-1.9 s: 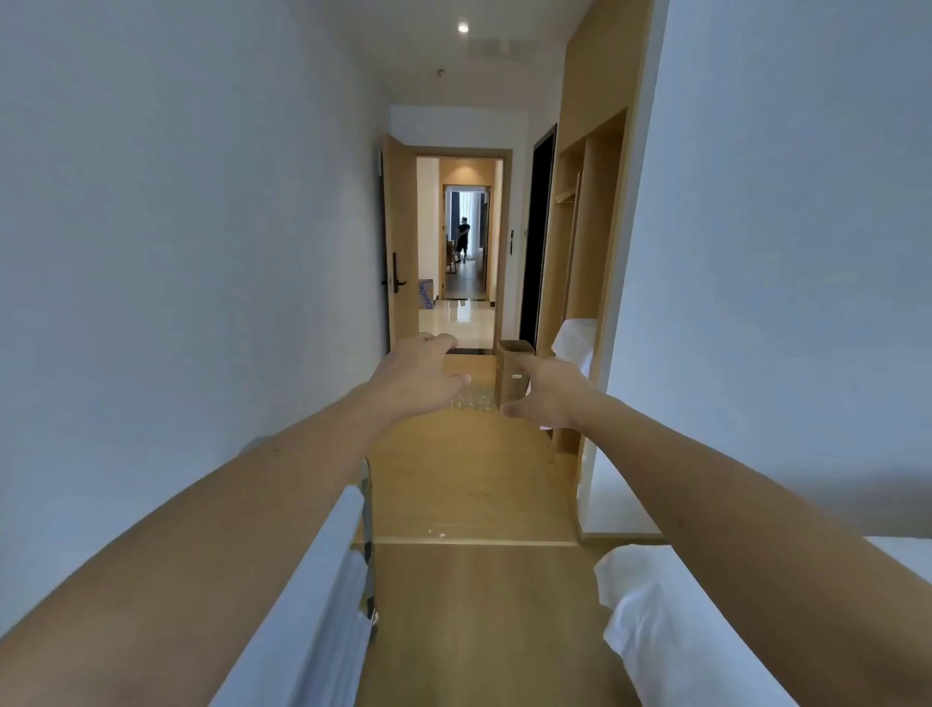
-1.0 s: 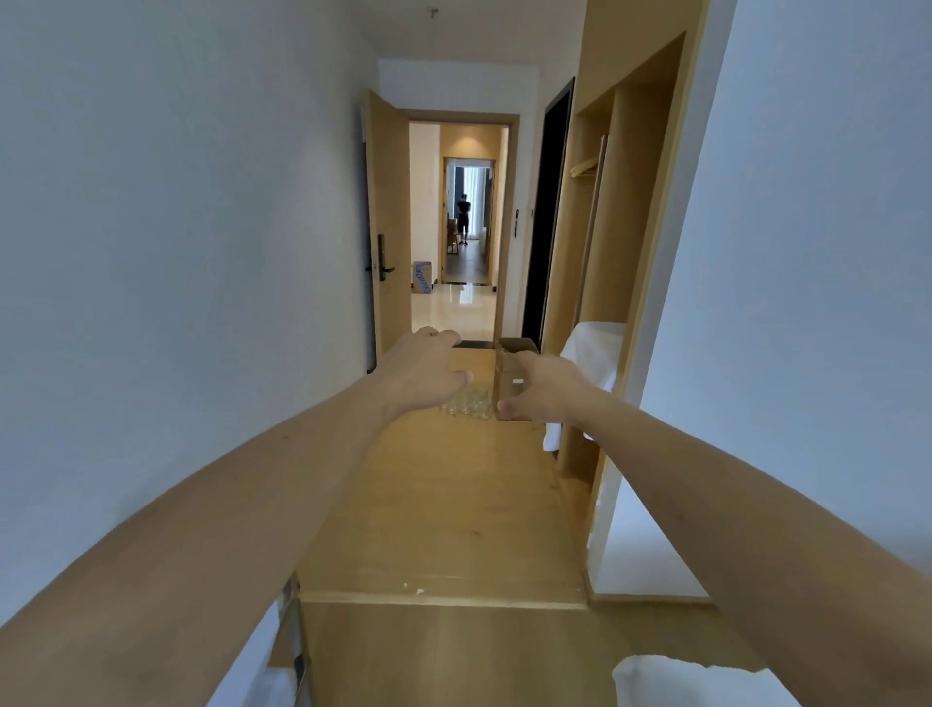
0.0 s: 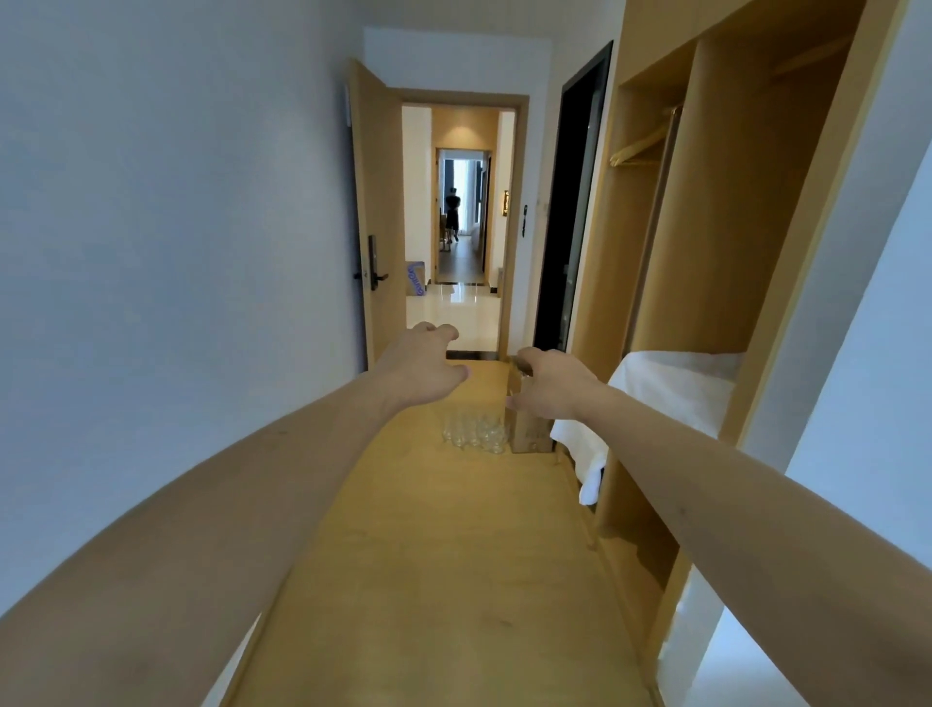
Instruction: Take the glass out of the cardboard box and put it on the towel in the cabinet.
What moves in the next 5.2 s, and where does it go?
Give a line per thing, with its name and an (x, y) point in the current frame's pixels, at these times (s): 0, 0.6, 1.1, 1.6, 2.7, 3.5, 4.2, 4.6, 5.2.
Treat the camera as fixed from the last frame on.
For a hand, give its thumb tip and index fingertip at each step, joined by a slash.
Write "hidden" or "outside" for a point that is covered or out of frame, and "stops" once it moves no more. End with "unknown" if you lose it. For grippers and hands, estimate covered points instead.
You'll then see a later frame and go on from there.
left hand: (467, 367)/(453, 329) (514, 294)/(502, 273) (500, 279)/(493, 262) (478, 261)/(474, 249) (522, 263)/(519, 256) (570, 290)/(578, 286) (587, 320)/(597, 318) (597, 331)/(606, 330) (603, 344)/(613, 345)
right hand: (503, 399)/(518, 353) (532, 313)/(541, 286) (516, 296)/(524, 278) (491, 277)/(499, 262) (528, 276)/(535, 267) (569, 298)/(587, 297) (589, 327)/(608, 331) (598, 339)/(617, 344) (600, 353)/(616, 361)

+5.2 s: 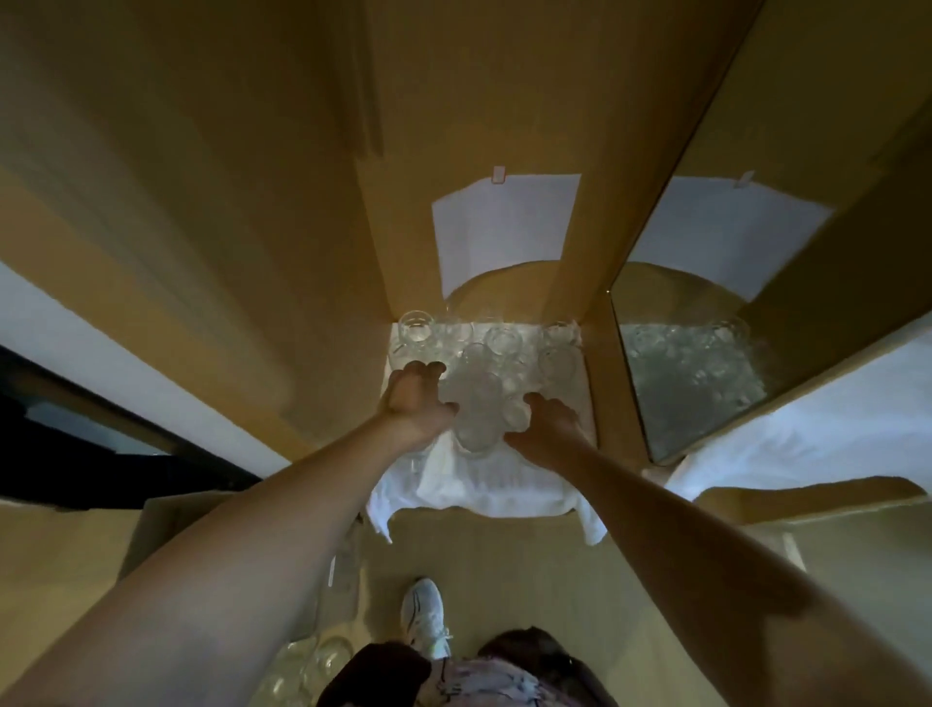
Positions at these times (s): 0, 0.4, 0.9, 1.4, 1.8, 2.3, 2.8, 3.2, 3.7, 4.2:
tall clear glass tumbler: hidden hidden hidden (459, 380) (459, 380) (459, 380) (459, 380) (458, 366) (462, 327) (453, 301)
clear glass mug with handle: hidden hidden (519, 393) (519, 393) (519, 393) (519, 393) (519, 393) (526, 380) (526, 355) (536, 344)
left hand: (458, 403)/(439, 367) (450, 392)/(435, 356) (476, 382)/(458, 350) (475, 397)/(458, 365) (472, 402)/(455, 371) (463, 406)/(457, 378) (464, 397)/(457, 367) (469, 378)/(457, 345) (478, 345)/(452, 306) (483, 313)/(439, 263)
right hand: (500, 432)/(526, 399) (485, 421)/(512, 394) (501, 406)/(520, 392) (504, 421)/(517, 386) (509, 429)/(518, 390) (509, 430)/(514, 393) (514, 421)/(519, 383) (517, 402)/(524, 359) (508, 369)/(531, 316) (515, 367)/(542, 290)

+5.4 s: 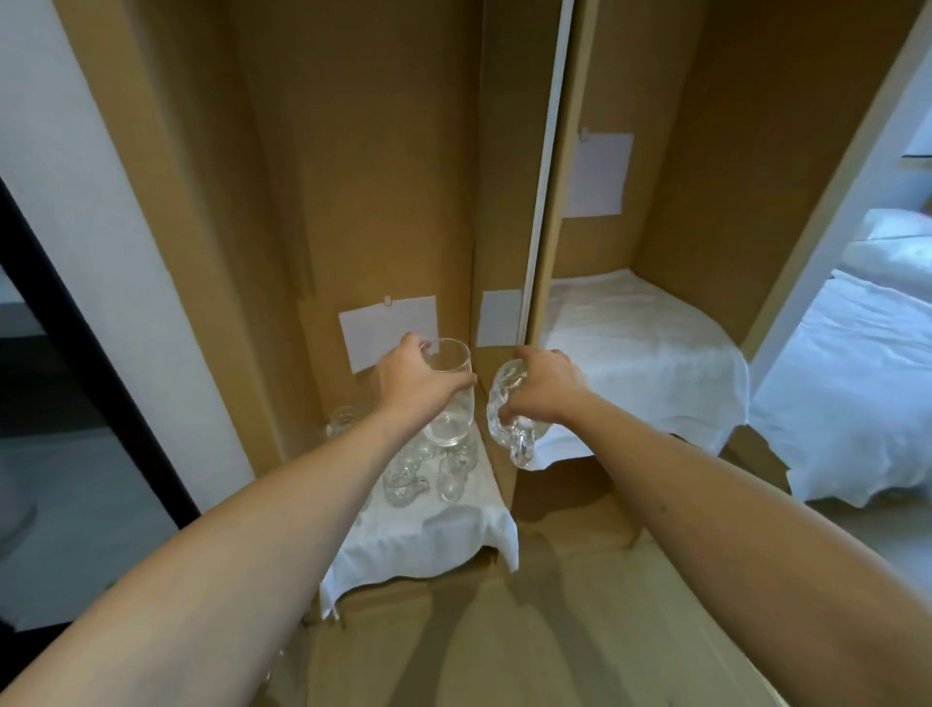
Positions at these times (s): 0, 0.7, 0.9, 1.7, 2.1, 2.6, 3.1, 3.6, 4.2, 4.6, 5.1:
tall clear glass tumbler: (449, 394) (618, 371) (637, 360) (594, 292) (577, 281) (555, 269) (544, 274) (535, 274) (517, 269) (513, 266) (509, 262)
clear glass mug with handle: (517, 408) (677, 401) (700, 390) (640, 308) (617, 293) (595, 282) (577, 283) (577, 280) (575, 278) (571, 272) (548, 277)
left hand: (476, 369)/(432, 341) (647, 349)/(602, 329) (670, 335)/(611, 312) (616, 283)/(578, 263) (597, 269)/(565, 260) (568, 265)/(554, 260) (560, 271)/(532, 261) (555, 282)/(524, 272) (524, 274)/(519, 266) (518, 272)/(516, 258) (514, 265)/(512, 254)
right hand: (494, 420)/(512, 353) (666, 408)/(662, 346) (690, 397)/(681, 340) (630, 308)/(629, 277) (609, 293)/(604, 264) (588, 283)/(572, 259) (571, 284)/(562, 258) (589, 267)/(578, 269) (577, 292)/(568, 278) (571, 280)/(566, 261) (552, 280)/(534, 268)

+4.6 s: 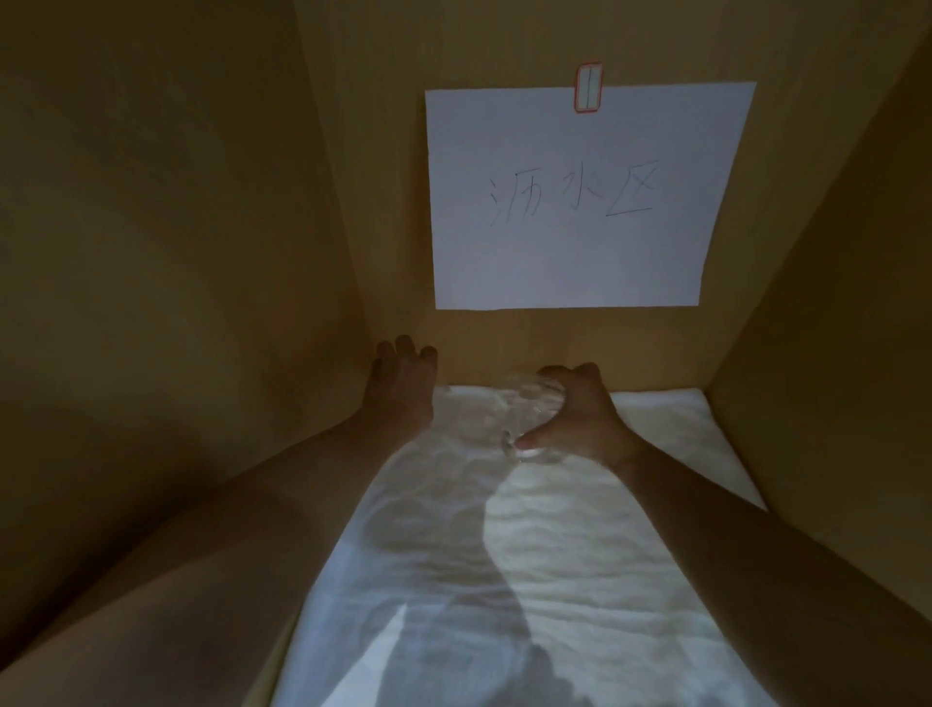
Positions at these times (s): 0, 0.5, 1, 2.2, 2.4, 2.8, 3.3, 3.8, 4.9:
clear glass mug with handle: (534, 414) (491, 405) (484, 388) (485, 390) (485, 390) (485, 390) (485, 390) (485, 390) hidden
left hand: (409, 401)/(420, 363) (402, 386)/(414, 353) (423, 381)/(435, 339) (482, 526)/(435, 451) (470, 609)/(421, 521) outside outside outside outside
right hand: (513, 449)/(535, 380) (491, 419)/(466, 380) (469, 406)/(458, 344) (503, 544)/(506, 448) (486, 613)/(488, 507) outside/(415, 642) outside outside (15, 703)/(82, 627)

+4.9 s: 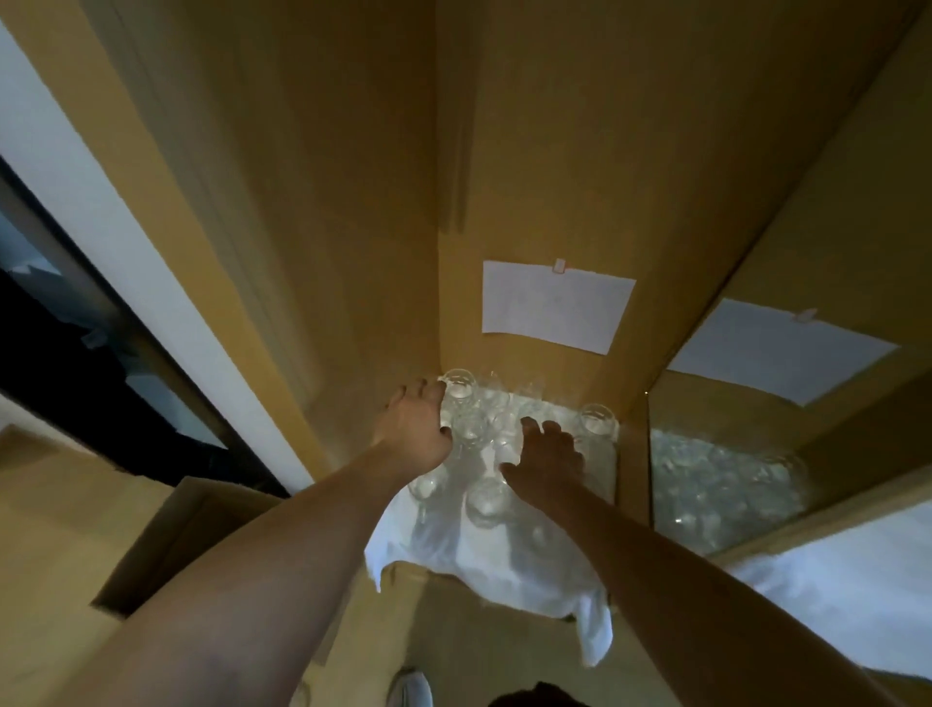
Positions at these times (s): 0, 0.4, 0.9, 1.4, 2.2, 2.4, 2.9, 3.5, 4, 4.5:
clear glass mug with handle: hidden hidden hidden (434, 424) (434, 424) (434, 424) (437, 420) (459, 376) (478, 331) (484, 366)
tall clear glass tumbler: hidden hidden (504, 440) (504, 440) (504, 440) (504, 440) (512, 430) (526, 394) (570, 352) (597, 366)
left hand: (445, 426)/(439, 382) (450, 416)/(444, 381) (456, 413)/(442, 389) (448, 425)/(427, 395) (448, 454)/(433, 402) (444, 452)/(431, 400) (449, 437)/(440, 397) (475, 399)/(468, 365) (502, 346)/(489, 296) (523, 350)/(477, 275)
right hand: (500, 462)/(525, 424) (493, 448)/(516, 419) (490, 434)/(506, 416) (495, 439)/(508, 410) (498, 438)/(505, 410) (496, 435)/(504, 409) (500, 424)/(512, 398) (509, 390)/(540, 367) (538, 339)/(585, 327) (579, 322)/(625, 310)

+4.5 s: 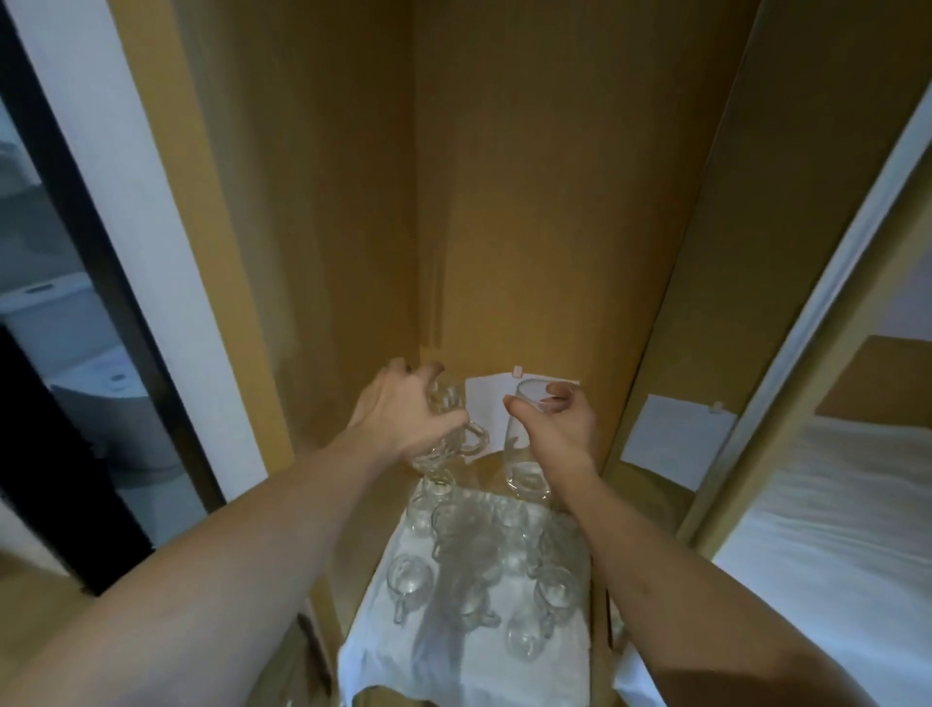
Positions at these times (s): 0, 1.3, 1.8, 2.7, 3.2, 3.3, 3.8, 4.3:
clear glass mug with handle: (440, 427) outside outside (872, 488) (811, 461) (803, 463) (857, 430) (835, 453)
tall clear glass tumbler: (533, 437) outside outside outside (884, 459) (880, 459) (887, 467) (885, 478)
left hand: (465, 413)/(437, 367) outside/(766, 671) outside outside/(861, 465) (857, 464)/(802, 432) (852, 463)/(794, 425) (893, 440)/(830, 400) (890, 479)/(810, 417)
right hand: (507, 397)/(542, 390) outside outside outside (892, 418)/(926, 420) (898, 422)/outside (928, 424)/outside (903, 461)/outside

